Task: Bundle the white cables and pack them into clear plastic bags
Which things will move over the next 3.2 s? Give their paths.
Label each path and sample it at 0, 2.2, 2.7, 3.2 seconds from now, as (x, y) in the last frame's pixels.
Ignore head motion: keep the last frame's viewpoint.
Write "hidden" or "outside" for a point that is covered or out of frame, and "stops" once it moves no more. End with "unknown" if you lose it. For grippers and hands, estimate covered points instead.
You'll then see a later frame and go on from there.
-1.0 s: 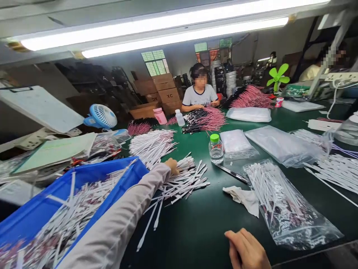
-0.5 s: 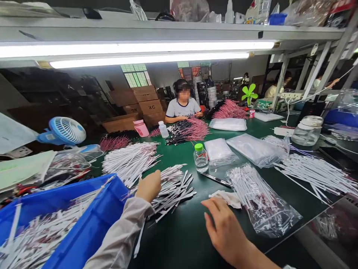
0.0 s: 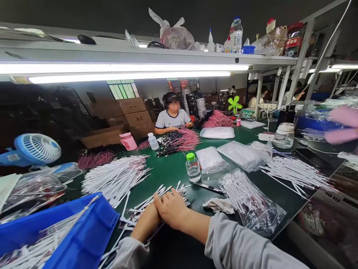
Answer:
bundle of white cables: hidden hidden (177, 233) (188, 222)

